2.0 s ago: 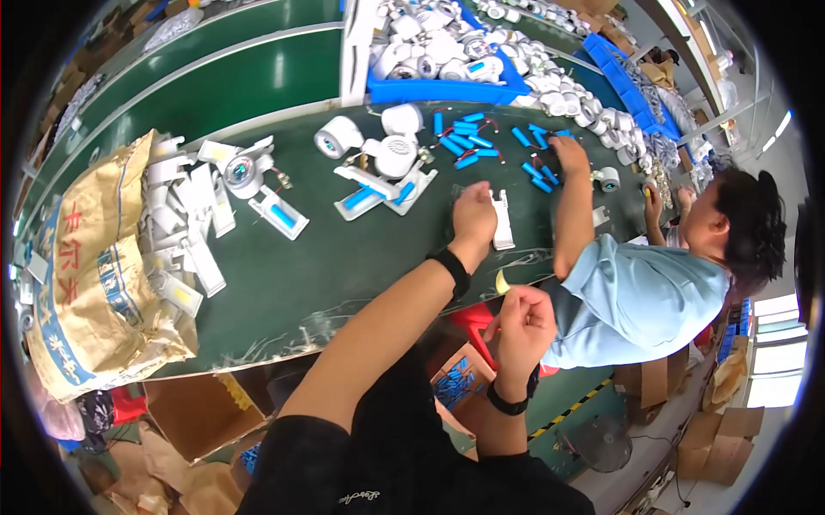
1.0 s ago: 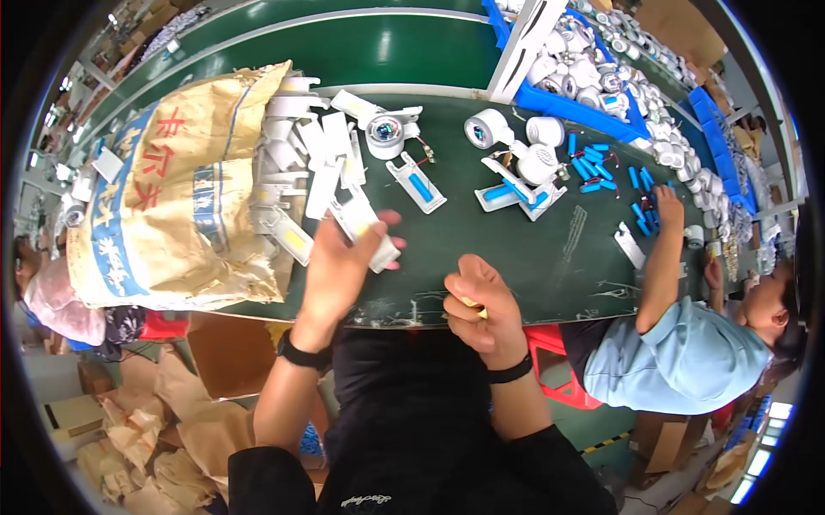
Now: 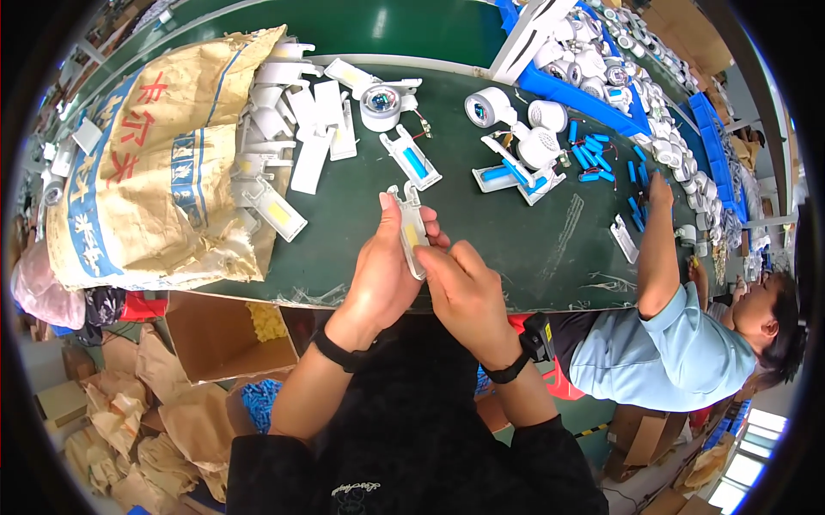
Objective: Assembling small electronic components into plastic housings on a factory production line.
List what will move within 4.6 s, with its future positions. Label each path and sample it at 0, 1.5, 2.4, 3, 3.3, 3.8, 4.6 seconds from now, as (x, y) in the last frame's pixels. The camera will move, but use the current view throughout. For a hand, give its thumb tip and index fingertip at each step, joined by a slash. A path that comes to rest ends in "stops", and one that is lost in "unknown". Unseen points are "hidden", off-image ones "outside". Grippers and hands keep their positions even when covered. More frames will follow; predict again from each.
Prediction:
white plastic housing: (411, 232) (594, 237) stops
white plastic housing: (309, 162) (309, 162) (414, 191) (419, 235) (414, 235) (423, 237) (575, 246)
bunch of yellow tape backing strips: hidden (588, 290) hidden hidden hidden hidden (583, 332)
left hand: (376, 196)/(433, 215) (554, 216)/(544, 193) (397, 209)/(422, 210) (385, 193)/(449, 204) (384, 196)/(438, 204) (393, 199)/(445, 207) (418, 151)/(413, 123)
right hand: (428, 264)/(421, 251) (598, 301)/(597, 298) (473, 227)/(445, 221) (445, 253)/(447, 245) (425, 273)/(422, 257) (436, 268)/(434, 254) (597, 309)/(587, 317)

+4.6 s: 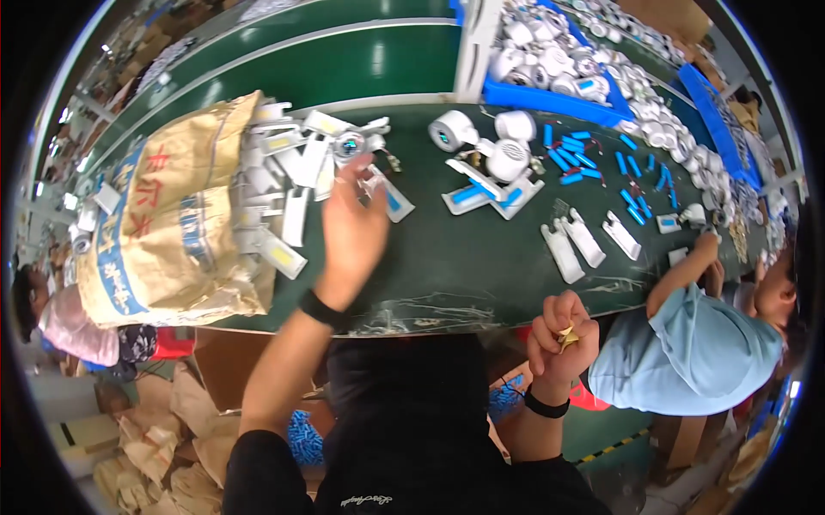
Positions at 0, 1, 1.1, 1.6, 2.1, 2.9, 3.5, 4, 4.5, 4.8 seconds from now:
white plastic housing: (311, 161) (359, 249) (359, 251) (356, 256) (400, 263) (530, 242) stops
white plastic housing: (278, 254) (278, 254) (278, 254) (278, 254) (278, 254) (275, 259) (368, 283) (379, 268) (374, 273) (403, 275)
bunch of yellow tape backing strips: (566, 339) hidden hidden hidden (473, 242) (508, 307) hidden hidden hidden (469, 255)
left hand: (379, 188)/(370, 163) (345, 244)/(360, 211) (346, 247)/(361, 213) (346, 250)/(360, 217) (396, 258)/(408, 235) (269, 264)/(272, 227) (357, 290)/(374, 224) (351, 239)/(404, 232) (349, 248)/(401, 242) (381, 246)/(426, 250)
right hand: (577, 313)/(569, 323) (380, 281)/(369, 266) (380, 283)/(369, 268) (379, 284)/(369, 272) (481, 254)/(485, 242) (528, 270)/(514, 295) (397, 290)/(393, 292) (406, 299)/(403, 282) (392, 303)/(384, 292) (481, 272)/(483, 261)

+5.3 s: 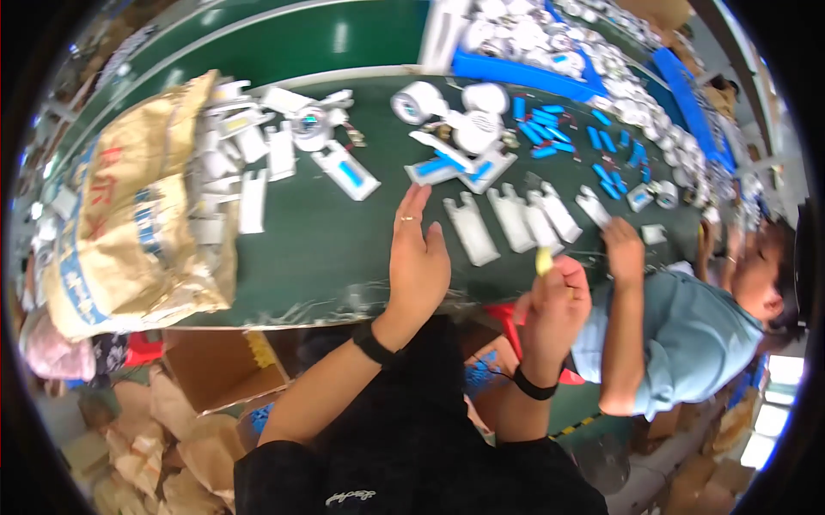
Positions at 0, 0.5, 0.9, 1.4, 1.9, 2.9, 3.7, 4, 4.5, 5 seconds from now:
white plastic housing: (281, 151) (287, 168) (299, 237) (329, 255) (332, 257) (428, 257) (429, 244) stops
white plastic housing: (253, 202) (253, 202) (253, 202) (253, 202) (253, 202) (253, 202) (253, 202) (253, 202) (253, 202) (272, 190)
bunch of yellow tape backing strips: (543, 261) (435, 310) (430, 272) hidden hidden (522, 267) (239, 363) (263, 330) hidden hidden
left hand: (434, 226)/(426, 188) (301, 148)/(276, 130) (281, 181)/(295, 167) (288, 204)/(336, 195) (294, 205)/(338, 195) (436, 203)/(435, 199) (224, 389)/(216, 381) (266, 366)/(261, 359) (247, 373)/(232, 359) (247, 318)/(239, 292)
right hand: (554, 268)/(547, 267) (423, 272)/(426, 294) (400, 255)/(406, 265) (357, 290)/(343, 277) (361, 291)/(348, 278) (516, 255)/(515, 245) (231, 357)/(235, 360) (264, 321)/(269, 338) (234, 402)/(232, 392) (273, 213)/(286, 198)

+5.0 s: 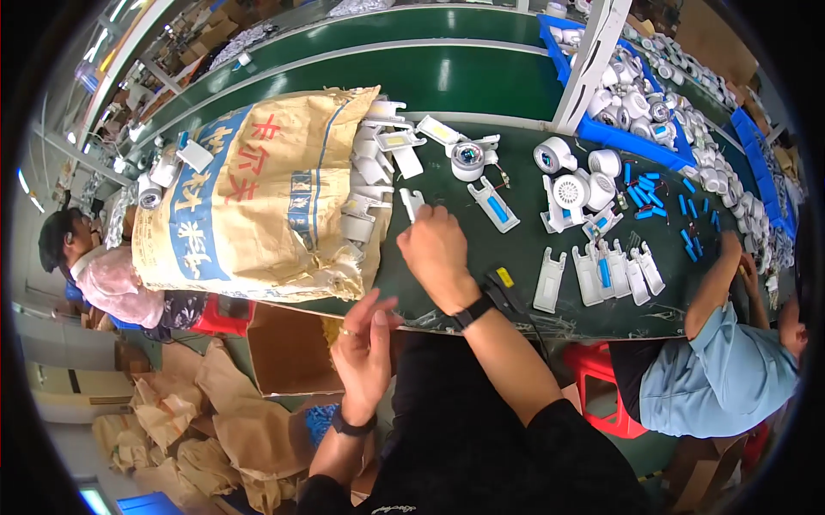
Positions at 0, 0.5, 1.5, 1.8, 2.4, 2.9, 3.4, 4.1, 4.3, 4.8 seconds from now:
white plastic housing: (414, 206) (471, 270) (481, 282) (515, 275) (526, 287) stops
white fan body with blue battery: (603, 270) (603, 270) (603, 270) (603, 270) (603, 270) (603, 270) (596, 269) (582, 226) (566, 189) (574, 189)
white mini fan with blue battery: (569, 192) (569, 192) (569, 192) (569, 192) (569, 192) (569, 192) (569, 192) (566, 163) (551, 137) (535, 155)
yellow tape backing strip: hidden (470, 275) (498, 280) (615, 280) hidden hidden hidden hidden hidden hidden
left hand: (382, 313)/(375, 289) (439, 238)/(475, 225) (455, 242)/(488, 235) (512, 242)/(517, 239) (520, 340)/(516, 270) (533, 320)/(541, 247) (584, 238)/(588, 239) (568, 190)/(580, 192) (552, 162)/(565, 163) (522, 337)/(510, 259)
right hand: (411, 226)/(427, 216) (505, 281)/(508, 265) (516, 293)/(517, 281) (616, 294)/(621, 288) (638, 333)/(630, 336) (647, 285)/(654, 280) (612, 303)/(619, 291) (634, 290)/(656, 275) (631, 286)/(651, 271) (650, 275)/(655, 280)

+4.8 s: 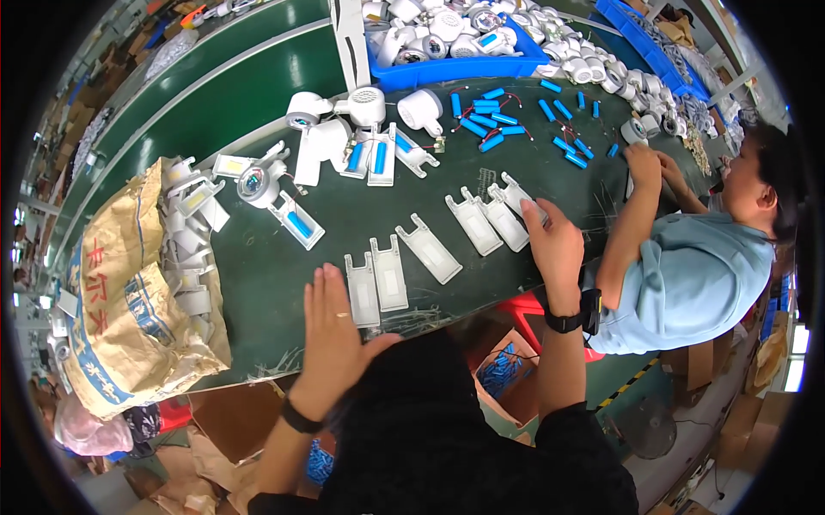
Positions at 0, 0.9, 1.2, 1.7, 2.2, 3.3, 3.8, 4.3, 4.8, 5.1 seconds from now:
white plastic housing: (520, 200) (573, 177) stops
white plastic housing: (504, 223) (537, 201) (560, 191) stops
white plastic housing: (474, 223) (517, 200) (539, 192) stops
white plastic housing: (429, 250) (501, 215) (525, 205) stops
white plastic housing: (388, 273) (480, 228) (512, 216) stops
white plastic housing: (362, 291) (452, 230) (488, 217) stops
white plastic housing: hidden hidden hidden hidden hidden (273, 268) (285, 267) (321, 263) (468, 242) (468, 242)
yellow tape backing strip: hidden hidden hidden hidden hidden (287, 275) (299, 270) (337, 259) (513, 271) (342, 339)
left hand: (392, 338)/(332, 271) (502, 260)/(446, 216) (533, 254)/(484, 203) (250, 424)/(236, 414) (277, 421)/(267, 416) (245, 248)/(290, 220) (257, 248)/(297, 219) (286, 241)/(329, 220) (422, 231)/(418, 214) (334, 326)/(339, 299)
right hand: (527, 206)/(540, 207) (564, 234)/(563, 230) (563, 256)/(551, 261) (272, 377)/(300, 411) (259, 419)/(255, 415) (316, 287)/(306, 261) (314, 298)/(302, 287) (362, 273)/(355, 259) (522, 290)/(523, 282) (372, 346)/(366, 339)

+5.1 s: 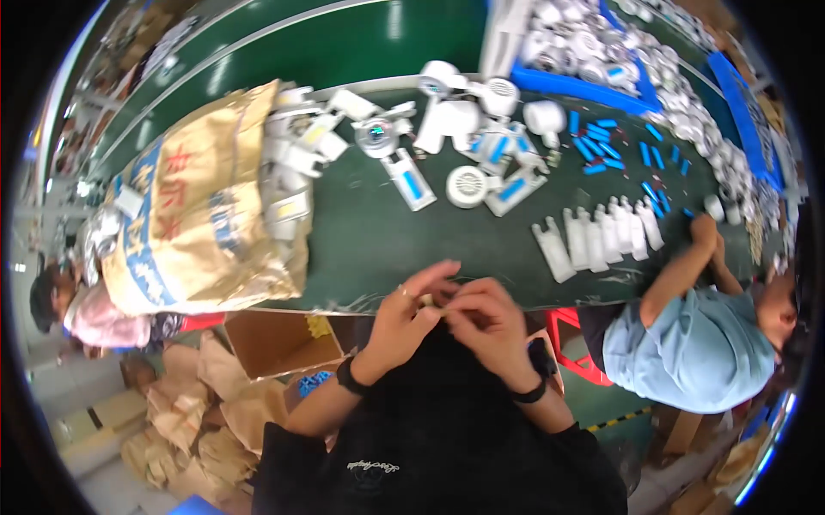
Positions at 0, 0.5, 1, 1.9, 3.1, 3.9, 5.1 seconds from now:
white plastic housing: (289, 209) (273, 220) (350, 249) (374, 228) (486, 257) (524, 255) (517, 267)
white plastic housing: hidden hidden (352, 246) (366, 249) (486, 266) (510, 278) (416, 275)
yellow tape backing strip: (295, 215) (322, 234) (351, 254) (375, 232) (571, 259) (565, 308) hidden
left hand: (425, 288)/(435, 265) (294, 333)/(275, 324) (324, 255)/(341, 223) (372, 224)/(390, 204) (479, 253)/(483, 245) (519, 280)/(497, 240) (379, 224)/(438, 247)
right hand: (453, 314)/(451, 307) (289, 229)/(279, 200) (361, 265)/(367, 234) (405, 256)/(409, 226) (580, 271)/(582, 267) (562, 316)/(570, 313) (426, 294)/(423, 285)

